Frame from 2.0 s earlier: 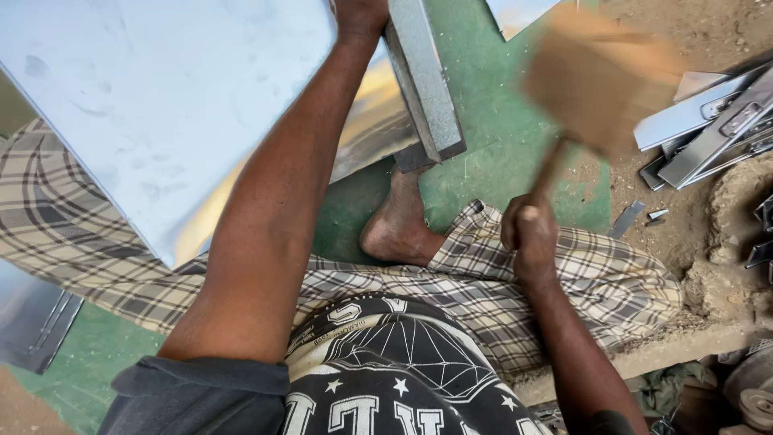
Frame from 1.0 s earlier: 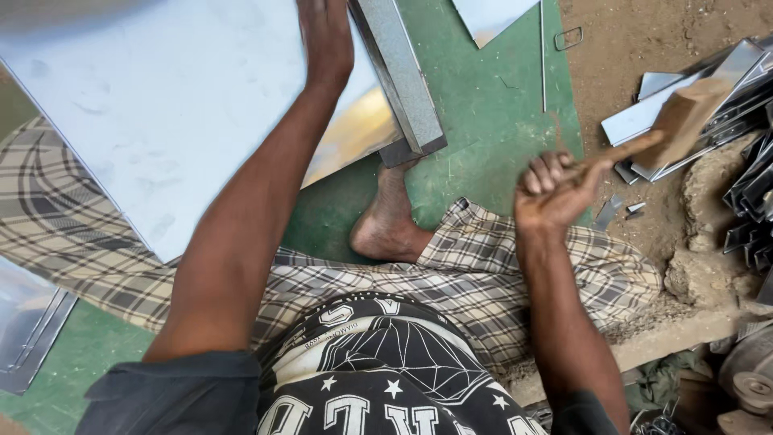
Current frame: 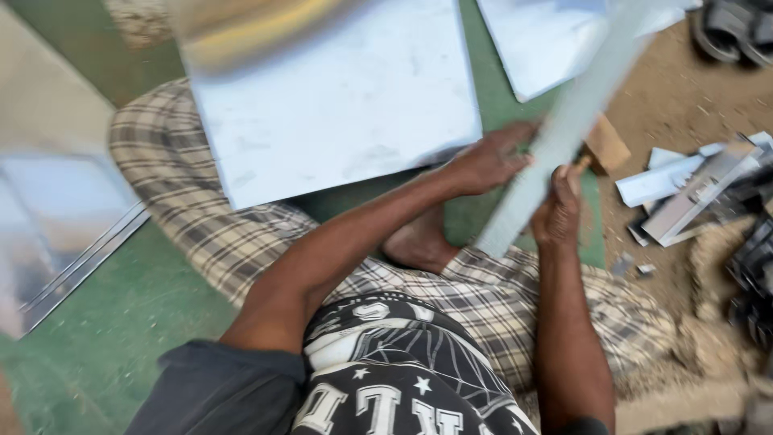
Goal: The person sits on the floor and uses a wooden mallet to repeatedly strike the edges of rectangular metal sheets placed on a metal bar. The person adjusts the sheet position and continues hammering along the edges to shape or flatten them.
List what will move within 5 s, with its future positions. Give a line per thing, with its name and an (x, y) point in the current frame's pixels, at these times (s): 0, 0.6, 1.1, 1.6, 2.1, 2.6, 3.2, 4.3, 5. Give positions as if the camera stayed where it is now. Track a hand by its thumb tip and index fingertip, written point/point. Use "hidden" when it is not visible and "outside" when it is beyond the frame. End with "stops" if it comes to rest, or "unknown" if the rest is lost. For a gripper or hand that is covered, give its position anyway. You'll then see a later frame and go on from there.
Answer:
long galvanized folded metal strip: (570, 115) (585, 181) (584, 179) (598, 175) (598, 175) (598, 175) (598, 175) (421, 81) (444, 107)
shiny rectangular metal sheet: (329, 60) (335, 47) (9, 22) (69, 172) (97, 165) stops
shiny rectangular metal sheet with a dent: (550, 30) (550, 30) (550, 30) (550, 30) outside (442, 42) (279, 71) (302, 54) (326, 35)
left hand: (516, 149)/(524, 107) (190, 0)/(203, 7) outside (51, 222)/(74, 219) (90, 170)/(91, 167) (269, 18)/(299, 20) (163, 84)/(151, 63) (406, 5)/outside (420, 18)/(420, 23)
right hand: (557, 170)/(566, 154) (578, 184)/(625, 170) (525, 170)/(549, 154) (545, 94)/(544, 96) (581, 32)/(580, 47) (340, 160)/(336, 163) (570, 193)/(610, 194) (438, 109)/(463, 66) (532, 152)/(539, 150)

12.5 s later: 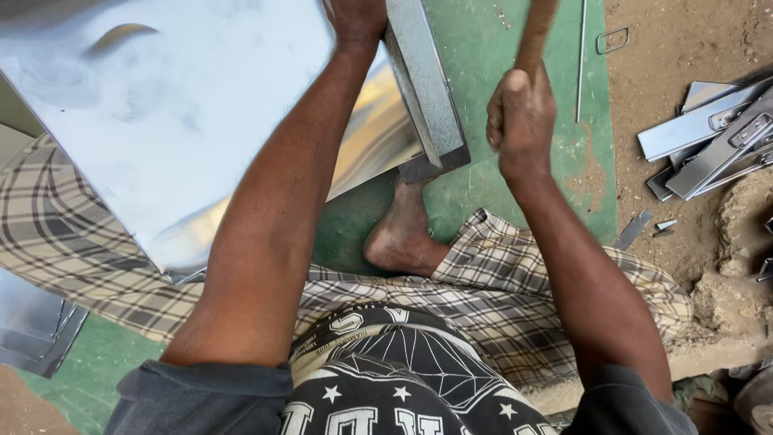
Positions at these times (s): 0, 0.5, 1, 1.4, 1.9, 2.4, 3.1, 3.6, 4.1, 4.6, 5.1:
wooden mallet: (540, 18) (616, 23) (703, 29) (532, 71) (447, 64) (565, 84) (560, 80) (563, 75) (585, 61) (461, 77) (441, 73)
long galvanized folded metal strip: hidden hidden (419, 56) (400, 67) (355, 63) (334, 82) (633, 127) (641, 139) stops
shiny rectangular metal sheet with a dent: hidden hidden (190, 86) (189, 92) (192, 90) (207, 78) (220, 62) (273, 37) (283, 53) (266, 65) (261, 66)
right hand: (513, 77)/(503, 83) outside/(481, 26) (641, 105)/(583, 121) (552, 180)/(535, 210) (491, 172)/(481, 194) (531, 144)/(544, 130) (611, 158)/(654, 139) (518, 164)/(547, 144) (551, 158)/(530, 166) (455, 204)/(459, 212) (453, 194)/(463, 193)

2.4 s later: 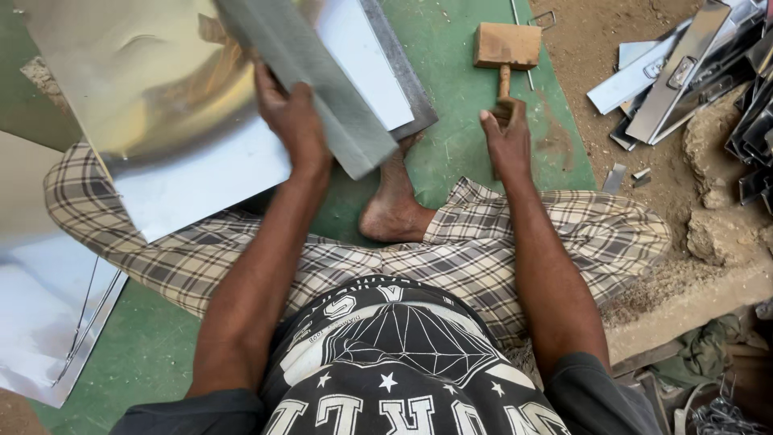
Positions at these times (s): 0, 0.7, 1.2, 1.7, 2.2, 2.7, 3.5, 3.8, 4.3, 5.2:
wooden mallet: (506, 63) (503, 64) (506, 61) (510, 32) (413, 59) (396, 56) (397, 15) (404, 49) (449, 58) (382, 13)
long galvanized folded metal strip: (312, 75) (573, 89) (582, 95) stops
shiny rectangular metal sheet with a dent: (211, 79) (221, 67) (260, 37) (269, 58) (257, 66) (253, 66) (255, 62) (258, 62) (264, 59) (287, 63)
left hand: (308, 90)/(260, 51) (303, 144)/(306, 146) (110, 17)/(101, 7) (205, 32)/outside (325, 132)/(344, 105) (327, 136)/(352, 114) (325, 135)/(347, 113) (332, 131)/(349, 111) (339, 123)/(352, 104) (351, 148)/(357, 140)
right hand: (484, 106)/(496, 100) (563, 119)/(594, 95) (485, 141)/(506, 117) (500, 108)/(488, 125) (425, 159)/(434, 173) (420, 145)/(432, 152) (423, 87)/(433, 100) (432, 128)/(447, 140) (444, 157)/(450, 165) (413, 97)/(428, 110)

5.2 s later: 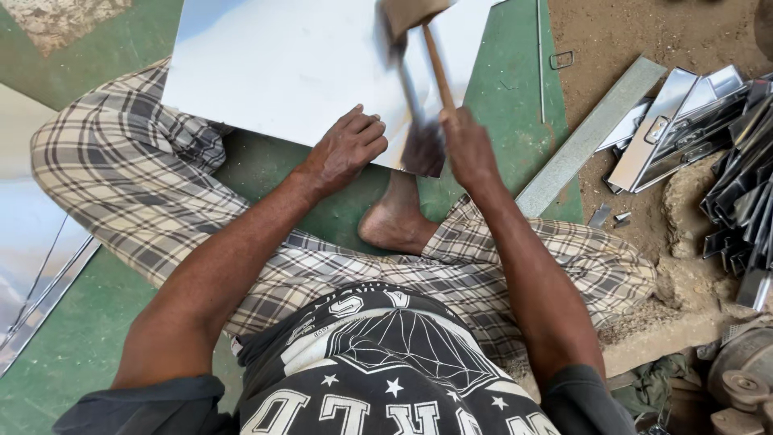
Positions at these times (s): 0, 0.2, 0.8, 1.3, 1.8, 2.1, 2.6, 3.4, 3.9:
wooden mallet: (424, 22) (452, 32) (487, 32) (481, 31) (478, 21) (481, 28) (459, 14) (534, 53) (505, 100)
shiny rectangular metal sheet with a dent: (324, 54) (322, 53) (319, 44) (302, 68) (305, 54) (314, 52) (316, 45) (272, 73) (261, 70)
left hand: (370, 150)/(378, 143) (363, 154)/(373, 147) (320, 148)/(332, 141) (266, 171)/(304, 158) (261, 135)/(291, 124) (251, 125)/(291, 114) (248, 114)/(286, 102) (199, 159)/(239, 144) (146, 126)/(165, 76)
right hand: (444, 113)/(453, 127) (457, 117)/(461, 124) (476, 119)/(470, 130) (464, 113)/(464, 120) (465, 104)/(462, 116) (467, 105)/(462, 114) (456, 109)/(459, 119) (512, 134)/(526, 141) (557, 154)/(608, 157)

